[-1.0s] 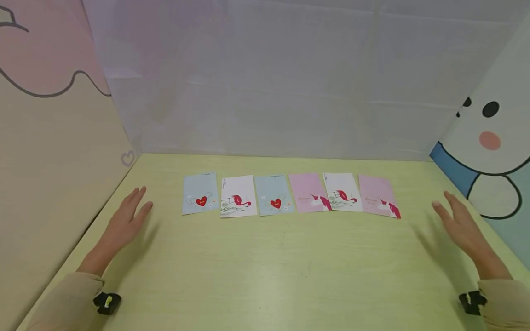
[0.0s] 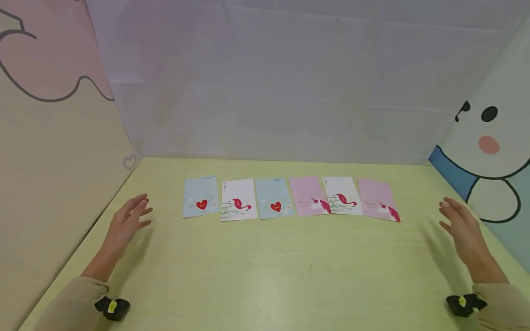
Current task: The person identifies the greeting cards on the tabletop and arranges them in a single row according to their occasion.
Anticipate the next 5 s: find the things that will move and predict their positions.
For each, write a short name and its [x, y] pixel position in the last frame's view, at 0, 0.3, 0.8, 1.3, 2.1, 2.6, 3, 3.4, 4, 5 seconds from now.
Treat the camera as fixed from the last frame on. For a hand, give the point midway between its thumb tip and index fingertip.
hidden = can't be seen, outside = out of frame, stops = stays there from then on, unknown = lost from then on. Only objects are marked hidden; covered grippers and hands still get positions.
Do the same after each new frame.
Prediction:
left hand: [144, 199] [152, 199] [177, 200] [203, 203] [225, 208] [237, 207] [244, 205] [250, 203] [254, 204] [257, 201]
right hand: [445, 201] [436, 200] [420, 202] [395, 202] [358, 203] [343, 204] [328, 202] [312, 200] [300, 201] [298, 199]

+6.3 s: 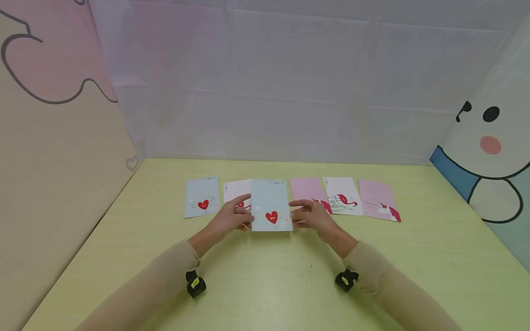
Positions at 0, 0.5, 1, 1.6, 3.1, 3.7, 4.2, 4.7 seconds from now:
light blue greeting card with red heart: [271, 205] [255, 218] [240, 229] [221, 238] [174, 252] stops
left hand: [251, 206] [235, 218] [220, 229] [200, 236] [154, 250] [152, 251] [152, 252] [156, 239]
right hand: [289, 210] [275, 220] [260, 232] [243, 241] [194, 254] [192, 255] [191, 256] [201, 240]

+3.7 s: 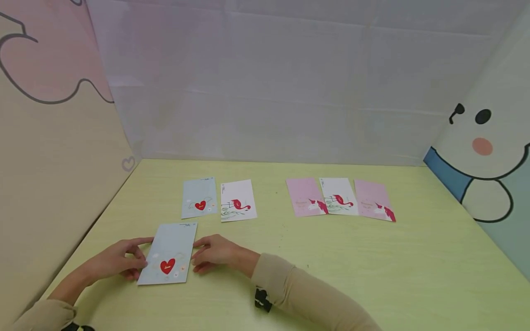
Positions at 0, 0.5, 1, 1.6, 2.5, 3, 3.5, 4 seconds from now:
left hand: [149, 252] [149, 252] [153, 240] [171, 217] [176, 200] stops
right hand: [189, 256] [188, 256] [199, 240] [218, 220] [233, 200] [225, 195] [219, 196] [217, 197]

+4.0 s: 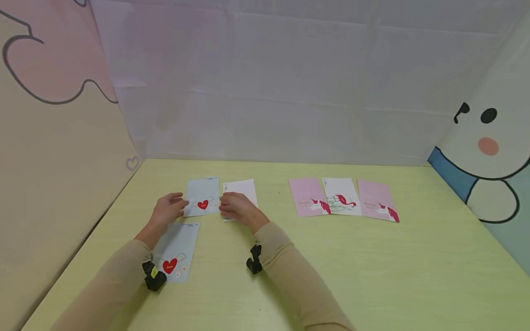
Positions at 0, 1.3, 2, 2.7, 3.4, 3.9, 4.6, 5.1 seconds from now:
light blue greeting card with red heart: [203, 197] [206, 192] [213, 194] [220, 201] [226, 213] [225, 226] [219, 246] [216, 250]
left hand: [183, 197] [186, 195] [195, 197] [200, 204] [204, 214] [204, 226] [200, 246] [198, 251]
right hand: [220, 197] [224, 199] [232, 200] [238, 206] [246, 215] [245, 225] [239, 243] [235, 247]

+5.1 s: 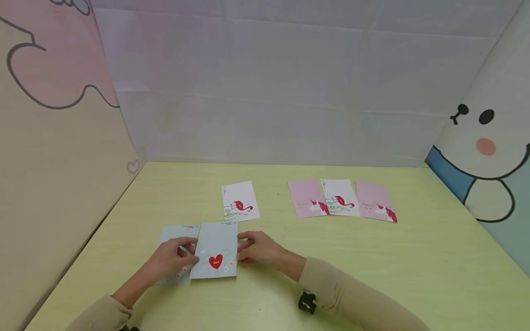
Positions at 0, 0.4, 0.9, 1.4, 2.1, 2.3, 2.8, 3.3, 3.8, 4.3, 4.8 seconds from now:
left hand: [197, 251] [197, 254] [196, 255] [197, 255] [204, 210] [210, 202] [215, 196] [221, 195] [225, 194] [233, 194] [235, 194]
right hand: [234, 247] [233, 249] [232, 251] [233, 250] [255, 209] [261, 200] [261, 192] [258, 192] [261, 192] [264, 192] [267, 192]

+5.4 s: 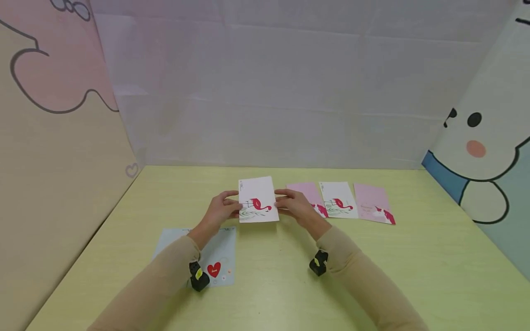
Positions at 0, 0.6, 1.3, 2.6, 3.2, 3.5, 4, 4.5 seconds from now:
white greeting card with pink flamingo: [258, 200] [264, 209] [268, 228] [267, 253] stops
left hand: [239, 199] [244, 206] [249, 223] [248, 249] [247, 250] [248, 249] [262, 229] [291, 209]
right hand: [273, 197] [281, 207] [285, 226] [284, 249] [284, 249] [283, 249] [302, 227] [338, 194]

